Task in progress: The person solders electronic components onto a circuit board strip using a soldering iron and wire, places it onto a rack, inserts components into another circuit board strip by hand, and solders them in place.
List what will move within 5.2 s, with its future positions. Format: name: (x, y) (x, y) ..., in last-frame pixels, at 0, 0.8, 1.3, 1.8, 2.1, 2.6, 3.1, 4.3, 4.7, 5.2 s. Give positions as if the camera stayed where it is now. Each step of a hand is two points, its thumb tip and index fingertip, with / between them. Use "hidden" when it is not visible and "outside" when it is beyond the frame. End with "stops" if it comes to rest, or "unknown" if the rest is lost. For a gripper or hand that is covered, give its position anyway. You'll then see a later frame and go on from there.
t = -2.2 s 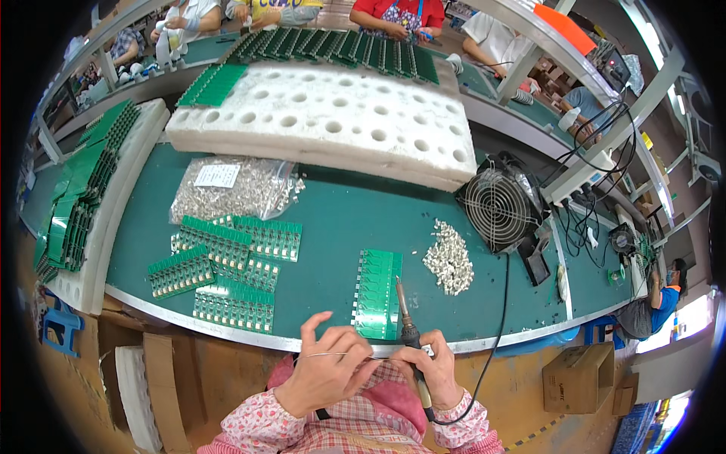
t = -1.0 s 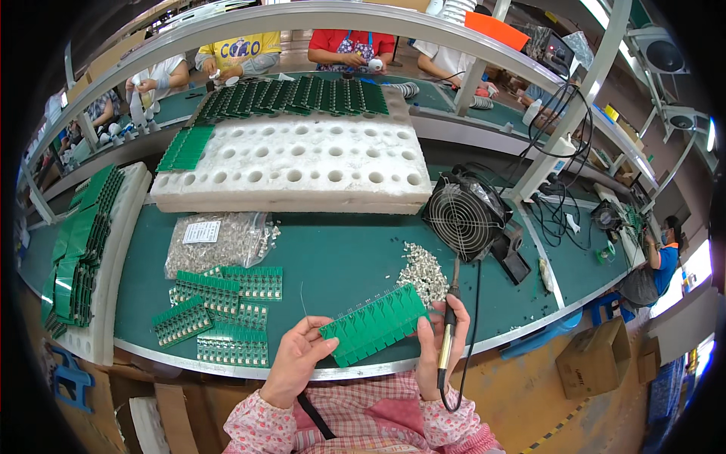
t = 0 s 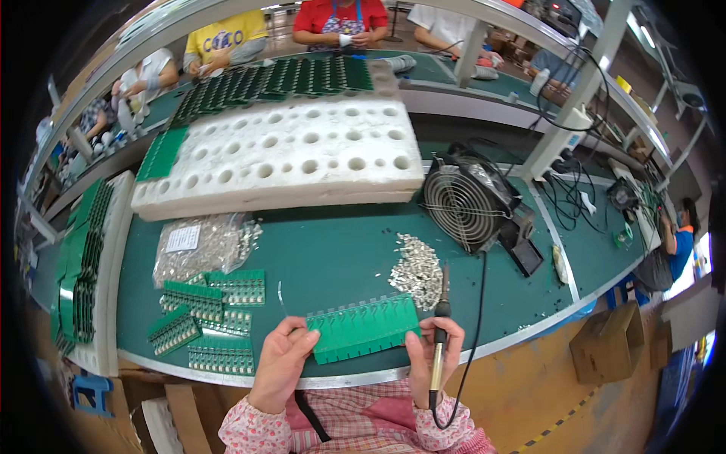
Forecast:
soldering iron: (439, 338) (435, 331) (431, 326) (428, 328) (429, 321) (422, 330) (537, 319) (551, 255) stops
thin solder wire: (284, 309) hidden hidden hidden (129, 153) hidden hidden (275, 323) (304, 345) (322, 275)
green circuit board strip: (363, 328) (329, 291) (169, 150) stops
green circuit board strip: (174, 331) (174, 331) hidden hidden hidden (177, 330) (177, 323) (342, 319) (369, 380) (345, 318)
left hand: (314, 334)/(311, 325) (274, 304)/(270, 291) (164, 158)/(162, 163) (172, 171)/(166, 175) (150, 157)/(144, 168) (172, 322)/(159, 307) (177, 339)/(160, 308) (350, 321)/(355, 310) (372, 394)/(372, 376) (353, 320)/(358, 311)
right hand: (408, 337)/(435, 320) (407, 332)/(431, 316) (405, 325)/(423, 309) (407, 331)/(421, 313) (405, 326)/(421, 308) (402, 333)/(410, 320) (535, 315)/(535, 303) (537, 270)/(531, 263) (381, 351)/(379, 351) (391, 286)/(393, 278)

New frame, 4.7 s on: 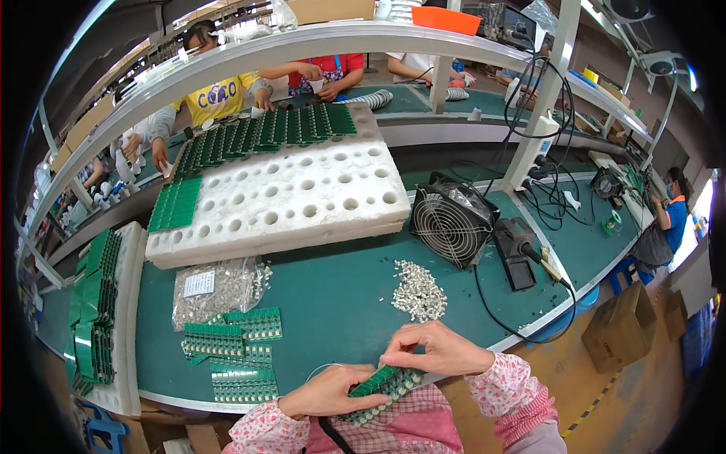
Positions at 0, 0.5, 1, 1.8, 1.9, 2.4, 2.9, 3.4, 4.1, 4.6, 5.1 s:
thin solder wire: (319, 369) (327, 305) (318, 296) (317, 287) (321, 287) (323, 288) (326, 290) (325, 291) (323, 295) (325, 300) (317, 294)
green circuit board strip: (382, 392) (349, 337) (341, 332) (339, 321) (341, 325) (342, 326) (344, 331) (346, 333) (348, 332) (350, 337) (344, 333)
small white connector: hidden hidden hidden hidden hidden hidden (416, 323) (365, 304) (367, 307) (366, 309) hidden
left hand: (386, 405)/(385, 389) (360, 341)/(364, 333) (355, 326)/(356, 314) (352, 316)/(353, 308) (355, 317)/(356, 310) (358, 318)/(360, 311) (358, 318)/(360, 312) (360, 319)/(358, 310) (360, 321)/(356, 315) (365, 330)/(358, 318) (357, 326)/(352, 313)
right hand: (388, 363)/(387, 365) (390, 308)/(391, 300) (393, 329)/(390, 324) (406, 335)/(401, 327) (413, 333)/(406, 324) (426, 331)/(423, 323) (420, 325)/(421, 320) (371, 303)/(373, 307) (374, 305)/(373, 307) (372, 308)/(376, 308) (413, 305)/(414, 294)

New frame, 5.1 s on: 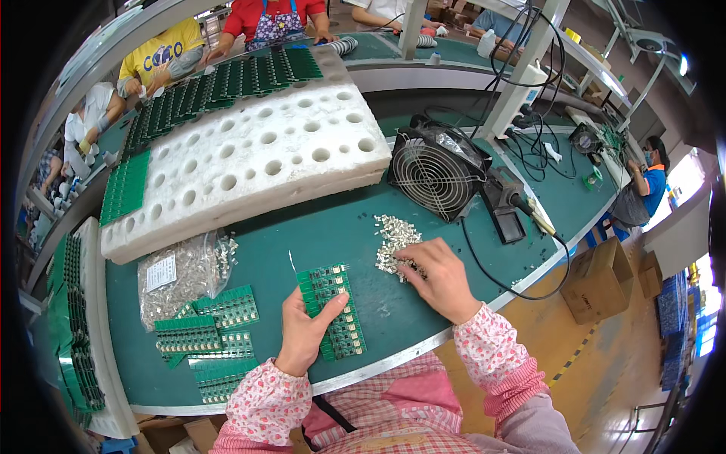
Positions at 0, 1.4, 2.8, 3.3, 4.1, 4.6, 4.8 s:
right hand: (402, 267)/(403, 255) (357, 280)/(354, 281) (386, 269)/(388, 262) (388, 273)/(384, 264) (360, 281)/(358, 280) (355, 282)/(353, 284) (356, 285)/(357, 285)

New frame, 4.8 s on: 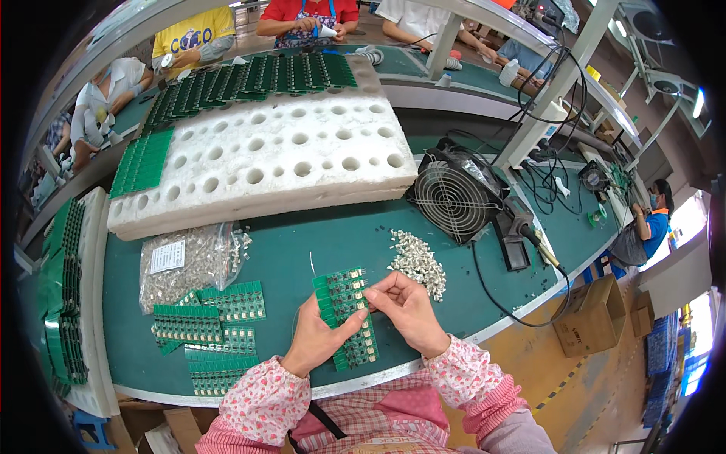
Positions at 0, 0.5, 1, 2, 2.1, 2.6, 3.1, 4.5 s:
thin solder wire: (313, 266) (300, 257) (299, 259) (302, 260) (302, 260) (289, 255) (290, 256) (301, 261)
green circuit board strip: (346, 319) (338, 307) (337, 307) (339, 307) (338, 307) (330, 302) (330, 301) (338, 302)
left hand: (363, 313)/(355, 291) (353, 301)/(344, 282) (352, 301)/(342, 285) (354, 302)/(346, 285) (354, 302)/(345, 284) (343, 293)/(335, 279) (345, 294)/(337, 279) (354, 305)/(342, 281)
right hand: (368, 295)/(369, 294) (407, 271)/(407, 260) (384, 281)/(388, 276) (376, 299)/(376, 292) (375, 300)/(376, 291) (372, 298)/(373, 289) (379, 296)/(380, 289) (367, 286)/(370, 281)

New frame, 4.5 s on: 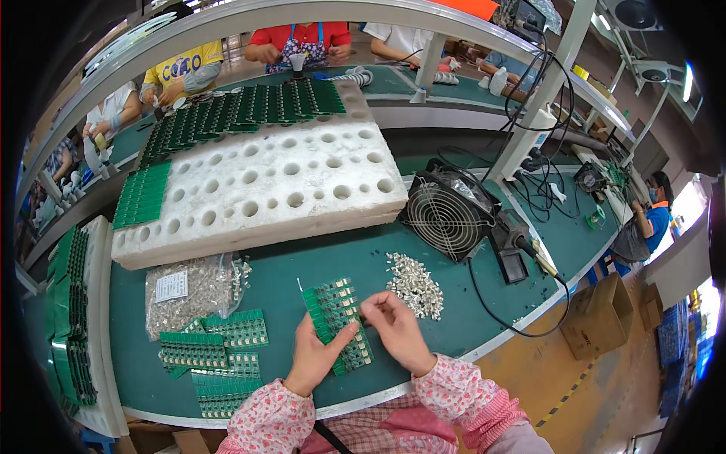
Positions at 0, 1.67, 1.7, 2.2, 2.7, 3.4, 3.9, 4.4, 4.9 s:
thin solder wire: (301, 287) (294, 282) (290, 281) (286, 282) (288, 282) (295, 285) (306, 286) (306, 290) (298, 288)
small white connector: hidden (366, 296) (363, 296) (366, 300) (363, 305) (352, 318) stops
left hand: (354, 328)/(341, 305) (349, 318)/(340, 301) (346, 319)/(338, 302) (340, 320)/(330, 305) (342, 320)/(333, 305) (348, 326)/(339, 311) (356, 332)/(348, 314) (359, 335)/(351, 317) (354, 331)/(347, 315)
right hand: (366, 309)/(368, 304) (378, 296)/(372, 289) (376, 295)/(369, 289) (370, 304)/(369, 305) (369, 308)/(364, 302) (361, 318)/(360, 316) (367, 322)/(364, 323) (367, 327)/(370, 325) (365, 322)/(363, 322)

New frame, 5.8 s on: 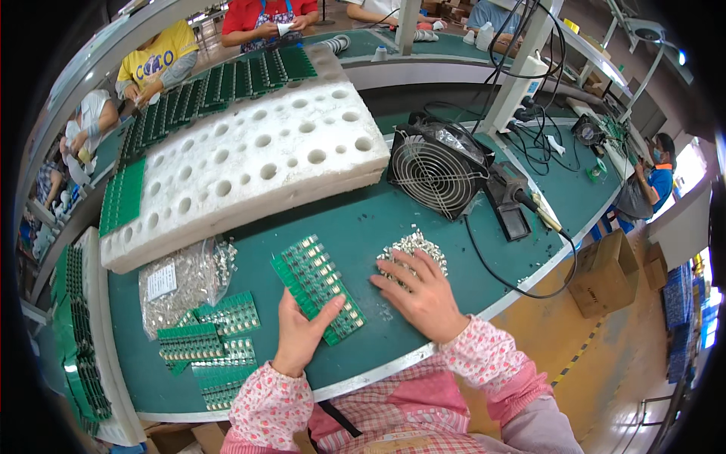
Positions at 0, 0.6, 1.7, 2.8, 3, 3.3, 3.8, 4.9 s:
small white connector: hidden hidden (370, 302) (351, 291) (350, 285) (352, 286) hidden hidden
left hand: (341, 300)/(324, 277) (340, 294)/(329, 278) (339, 291)/(327, 273) (349, 304)/(341, 284) stops
right hand: (392, 296)/(383, 278) (381, 257)/(377, 248) (381, 308)/(375, 293) (358, 290)/(361, 287) (358, 288)/(362, 283) (364, 285)/(361, 280) (395, 271)/(392, 263) (353, 286)/(354, 287)

